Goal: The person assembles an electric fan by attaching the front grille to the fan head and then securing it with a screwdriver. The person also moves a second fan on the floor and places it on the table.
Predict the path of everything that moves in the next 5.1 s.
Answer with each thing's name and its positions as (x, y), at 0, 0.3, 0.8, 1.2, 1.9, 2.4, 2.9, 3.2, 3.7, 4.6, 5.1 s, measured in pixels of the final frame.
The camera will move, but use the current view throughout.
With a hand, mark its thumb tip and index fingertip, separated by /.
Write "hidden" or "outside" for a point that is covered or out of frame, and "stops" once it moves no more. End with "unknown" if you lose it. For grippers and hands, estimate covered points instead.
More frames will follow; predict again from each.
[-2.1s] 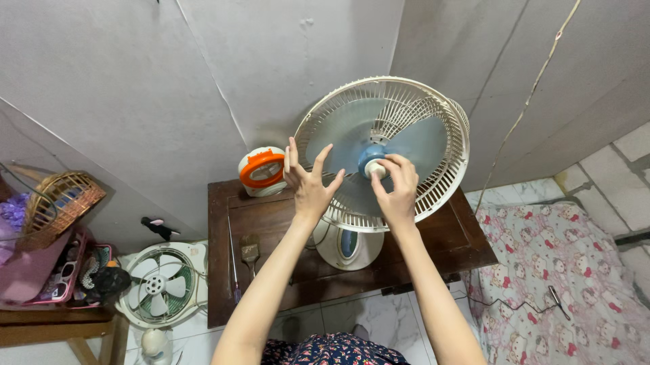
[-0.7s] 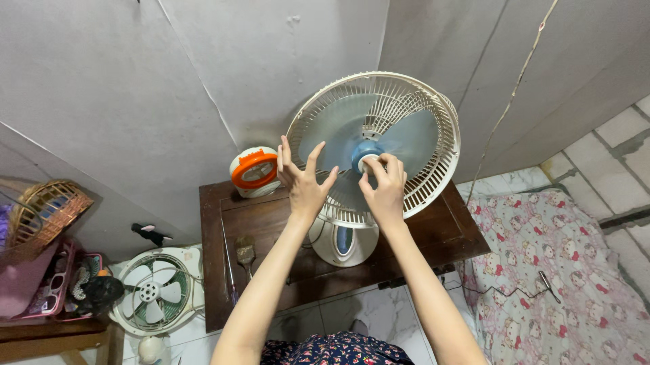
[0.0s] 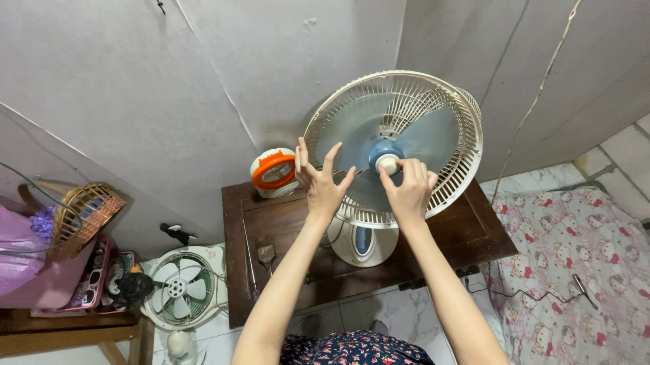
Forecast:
right hand: (381, 169)/(396, 163) (380, 181)/(378, 164) (382, 171)/(399, 159) (383, 183)/(378, 164) (383, 177)/(386, 160) (385, 180)/(382, 168) (383, 175)/(395, 159) (383, 183)/(377, 165) (387, 172)/(402, 163) (391, 178)/(394, 164) (383, 175)/(392, 160)

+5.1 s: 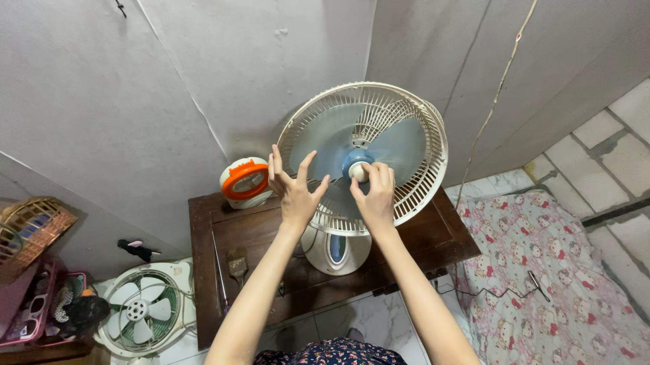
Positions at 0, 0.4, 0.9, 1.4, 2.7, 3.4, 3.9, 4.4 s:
right hand: (355, 181)/(363, 166) (350, 194)/(347, 179) (355, 177)/(370, 176) (352, 191)/(346, 178) (355, 178)/(371, 170) (354, 185)/(358, 165) (354, 178)/(366, 170) (360, 183)/(359, 166)

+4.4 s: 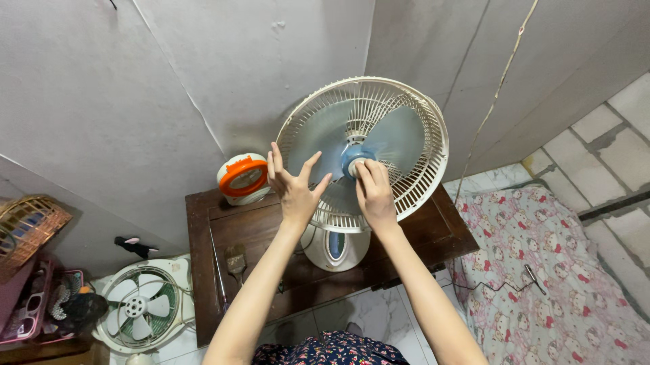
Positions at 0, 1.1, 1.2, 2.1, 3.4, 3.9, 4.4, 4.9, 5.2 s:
left hand: (329, 174)/(317, 154) (332, 178)/(323, 150) (332, 178)/(323, 149) (331, 180)/(319, 150) (328, 179)/(324, 152) (330, 190)/(322, 162) (346, 220)/(330, 189) (352, 264)/(337, 236) (366, 273)/(353, 243)
right hand: (359, 180)/(359, 162) (357, 179)/(357, 163) (362, 182)/(355, 163) (350, 179)/(363, 162) (354, 181)/(359, 165) (358, 194)/(366, 163) (376, 208)/(384, 177) (396, 251)/(413, 220) (409, 260)/(429, 230)

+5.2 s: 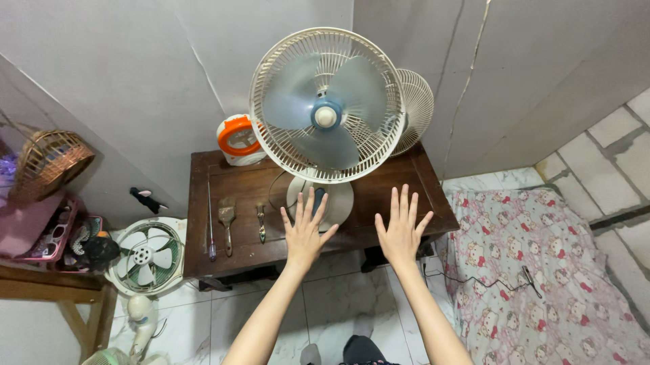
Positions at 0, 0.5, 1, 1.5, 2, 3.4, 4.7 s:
front wire grille with blue center: (412, 111) (412, 111) (412, 111) (412, 111) (412, 111) (416, 120) (416, 203)
left hand: (336, 226)/(325, 195) (411, 218)/(402, 189) (431, 177)/(414, 153) (419, 153)/(400, 133) (408, 134)/(388, 118) (388, 143)/(363, 146) (391, 236)/(364, 243)
right hand: (377, 216)/(397, 188) (437, 207)/(457, 179) (442, 173)/(454, 145) (422, 151)/(434, 126) (420, 129)/(433, 103) (425, 130)/(437, 101) (424, 201)/(429, 159)

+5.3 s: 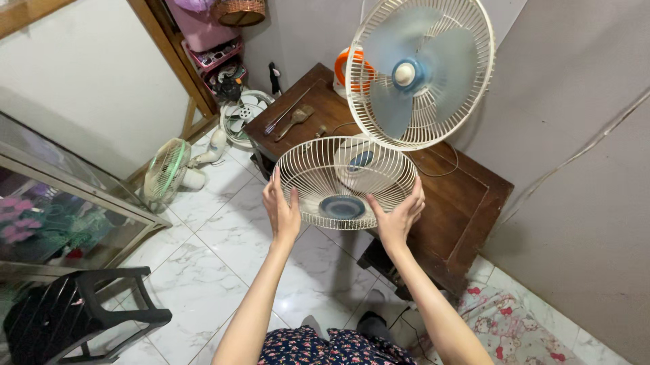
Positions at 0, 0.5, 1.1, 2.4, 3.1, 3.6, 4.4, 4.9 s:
front wire grille with blue center: (346, 186) (334, 125) (365, 59) (393, 46) (393, 47) (397, 51) stops
left hand: (297, 188)/(277, 170) (277, 115)/(260, 94) (308, 31)/(299, 8) (361, 1)/outside (361, 2)/outside (365, 5)/outside (370, 12)/outside (371, 20)/outside
right hand: (367, 197)/(420, 179) (356, 140)/(414, 122) (383, 80)/(448, 73) (398, 77)/(449, 93) (396, 80)/(446, 95) (398, 84)/(446, 95) (402, 84)/(451, 97) (404, 84)/(451, 94)

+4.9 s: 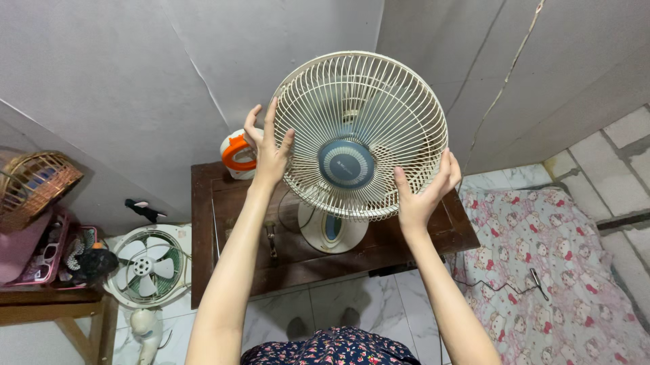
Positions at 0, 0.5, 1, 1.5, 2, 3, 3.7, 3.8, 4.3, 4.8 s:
left hand: (295, 131)/(273, 99) (313, 144)/(269, 98) (311, 145)/(266, 102) (307, 144)/(266, 104) (304, 138)/(268, 103) (305, 135)/(268, 103) (300, 142)/(256, 113) (296, 146)/(255, 119) (287, 170)/(268, 144) (288, 166)/(267, 143)
right hand: (396, 169)/(448, 150) (423, 171)/(454, 151) (428, 174)/(449, 147) (428, 171)/(447, 148) (426, 170)/(446, 150) (431, 162)/(440, 151) (396, 195)/(424, 167) (396, 194)/(420, 166) stops

